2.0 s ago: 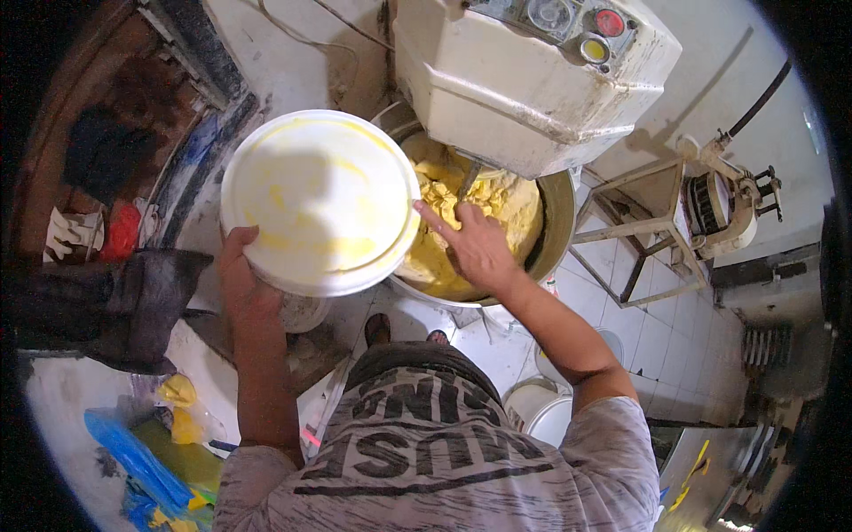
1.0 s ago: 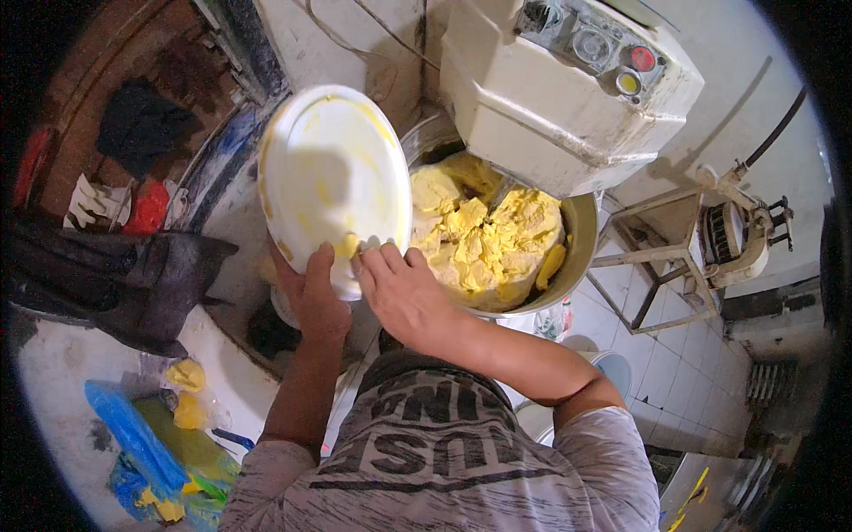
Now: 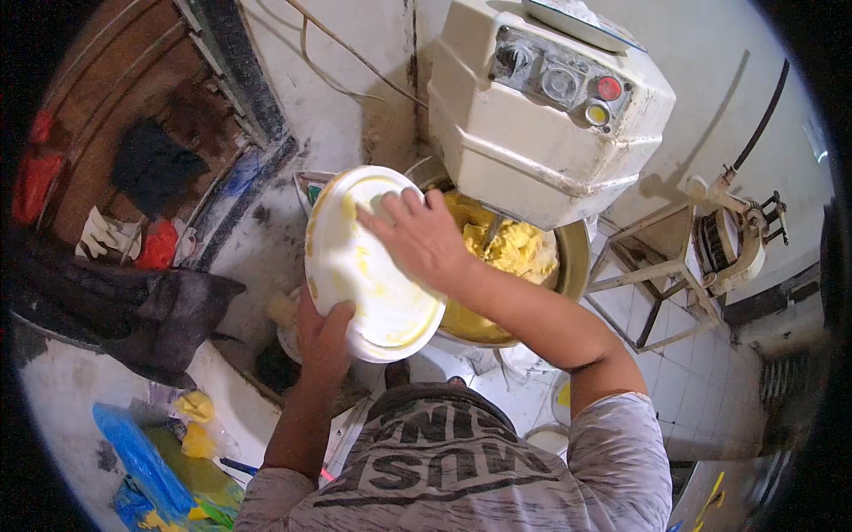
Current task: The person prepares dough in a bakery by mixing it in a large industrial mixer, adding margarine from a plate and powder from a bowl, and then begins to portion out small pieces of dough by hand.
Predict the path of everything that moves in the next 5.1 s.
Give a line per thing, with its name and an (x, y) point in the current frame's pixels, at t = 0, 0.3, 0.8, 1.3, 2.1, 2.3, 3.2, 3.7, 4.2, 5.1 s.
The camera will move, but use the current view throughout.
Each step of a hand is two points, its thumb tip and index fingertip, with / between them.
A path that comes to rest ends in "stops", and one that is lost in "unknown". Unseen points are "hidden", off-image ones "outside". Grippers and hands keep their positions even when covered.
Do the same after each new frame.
large round white plastic lid: (374, 263) (353, 235) (377, 247) (345, 221) (368, 217) (351, 219) (330, 194) (362, 267) (384, 260) (320, 271)
left hand: (349, 308)/(323, 260) (328, 292)/(299, 256) (334, 266)/(326, 248) (291, 244)/(286, 232) (302, 236)/(299, 225) (289, 240)/(283, 227) (338, 335)/(291, 292) (328, 331)/(307, 284) (353, 301)/(328, 263) (266, 298)/(258, 274)
right hand: (394, 234)/(363, 212) (430, 264)/(421, 235) (383, 287)/(362, 265) (430, 273)/(404, 251) (404, 280)/(372, 263) (411, 295)/(379, 279) (381, 287)/(360, 255) (449, 217)/(415, 197) (441, 319)/(416, 299) (509, 241)/(470, 255)

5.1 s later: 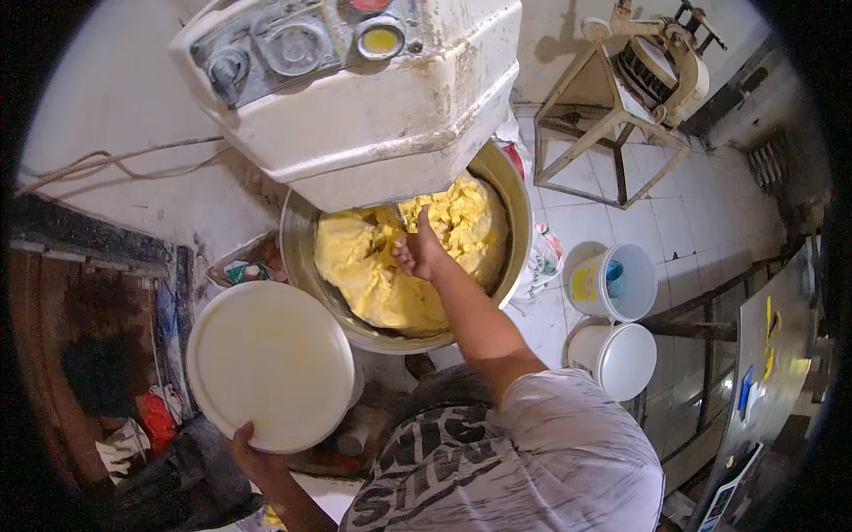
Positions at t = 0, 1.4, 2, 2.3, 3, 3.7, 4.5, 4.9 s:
large round white plastic lid: (270, 366) (280, 372) (275, 369) (277, 371) (295, 388) (206, 360) (163, 6) (123, 208)
floral enamel bowl: outside outside outside outside outside outside outside (636, 241)
left hand: (245, 427)/(229, 404) (263, 438)/(243, 415) (256, 433)/(240, 409) (259, 435)/(241, 410) (281, 463)/(253, 435) (203, 464)/(196, 431) (85, 81)/(96, 66) (92, 327)/(85, 313)
right hand: (425, 204)/(397, 242) (428, 252)/(407, 218) (390, 249)/(412, 219) (432, 232)/(419, 213) (381, 249)/(380, 257) (373, 261)/(363, 272) outside (672, 287)/(680, 271)

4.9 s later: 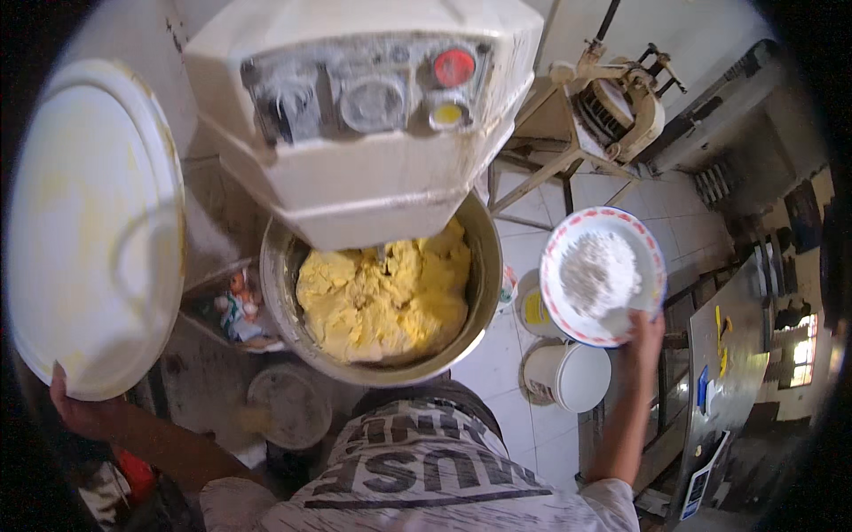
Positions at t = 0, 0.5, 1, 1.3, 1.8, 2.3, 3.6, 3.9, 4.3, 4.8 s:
large round white plastic lid: (96, 229) (182, 447) (212, 461) (198, 445) (210, 452) (309, 490) outside outside outside outside
floral enamel bowl: (603, 275) (494, 261) (460, 264) (473, 262) (469, 251) (487, 266) hidden hidden hidden hidden
left hand: (67, 370)/(56, 351) outside/(176, 527) (226, 514)/(179, 501) (205, 494)/(168, 477) (219, 505)/(180, 492) outside outside (606, 470)/(603, 461) (576, 482)/(578, 471) (570, 467)/(570, 458)
right hand: (632, 310)/(638, 296) (527, 283)/(534, 256) (493, 277)/(508, 245) (488, 284)/(504, 249) (489, 270)/(500, 239) (526, 283)/(520, 260) outside/(448, 527) outside (377, 529)/(379, 525) outside

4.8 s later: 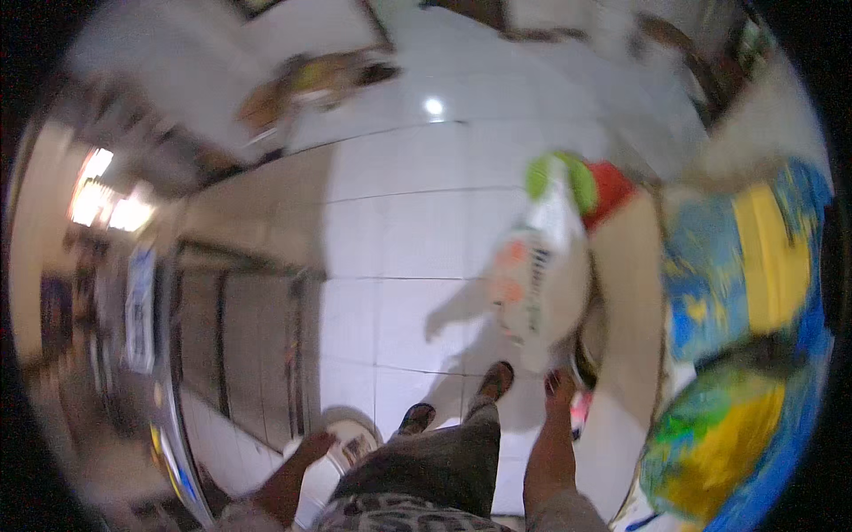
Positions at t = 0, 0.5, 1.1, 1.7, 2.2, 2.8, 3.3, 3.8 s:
small piece of pale dough: hidden hidden hidden hidden hidden (141, 462) (159, 389) outside
left hand: (330, 440)/(330, 438) (347, 406)/(350, 396) (462, 487)/(472, 475) outside outside outside outside outside
right hand: (561, 371)/(559, 372) (510, 501)/(521, 490) outside outside outside (200, 506)/(174, 493) (162, 373)/(158, 370) outside

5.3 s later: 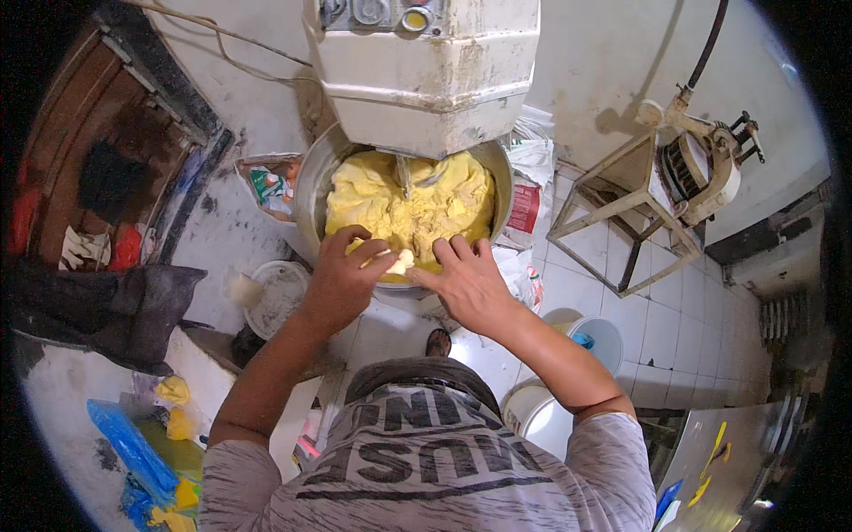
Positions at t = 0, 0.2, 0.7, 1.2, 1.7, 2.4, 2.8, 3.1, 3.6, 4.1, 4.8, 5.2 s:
small piece of pale dough: (399, 262) (415, 234) (392, 178) (444, 216) (504, 262) (510, 279) (495, 261) (485, 265) (497, 272) (491, 272) (581, 315) (553, 315)
left hand: (379, 276)/(399, 255) (386, 256)/(412, 232) (387, 213)/(393, 193) (415, 222)/(429, 234) (473, 229)/(482, 230) (488, 224)/(492, 232) (475, 222)/(479, 228) (466, 229)/(457, 234) (473, 239)/(487, 249) (467, 246)/(479, 247) (556, 252)/(561, 259) (529, 264)/(539, 272)
right hand: (442, 286)/(422, 276) (454, 270)/(426, 250) (437, 236)/(421, 192) (426, 211)/(435, 221) (479, 249)/(492, 256) (495, 253)/(503, 253) (490, 249)/(503, 255) (474, 257)/(493, 254) (482, 256)/(492, 260) (487, 254)/(502, 247) (556, 295)/(563, 297) (550, 297)/(549, 297)

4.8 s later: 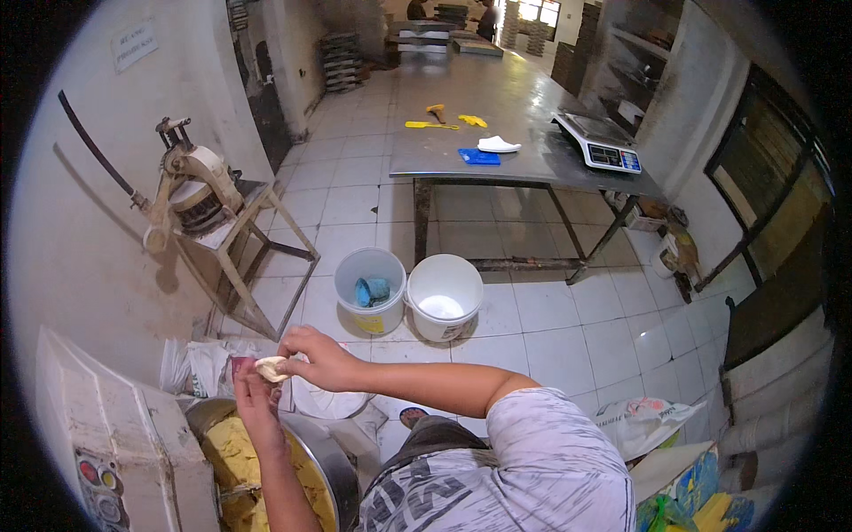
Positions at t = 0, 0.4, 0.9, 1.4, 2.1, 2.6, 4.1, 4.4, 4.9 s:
small piece of pale dough: (270, 368) (279, 387) (297, 399) (296, 416) (286, 410) (281, 411) (274, 415) (270, 422) (280, 408)
left hand: (250, 375)/(257, 366) (266, 395)/(272, 383) (290, 409)/(295, 405) (277, 414)/(285, 406) (268, 417)/(280, 414) (269, 417)/(283, 403) (256, 419)/(263, 412) (259, 423)/(270, 415) (280, 420)/(290, 409)
right hand: (282, 370)/(285, 361) (286, 374)/(290, 371) (296, 397)/(297, 387) (289, 403)/(299, 403) (286, 410)/(283, 405) (289, 417)/(286, 407) (273, 401)/(281, 404) (280, 418)/(274, 407) (286, 407)/(295, 399)

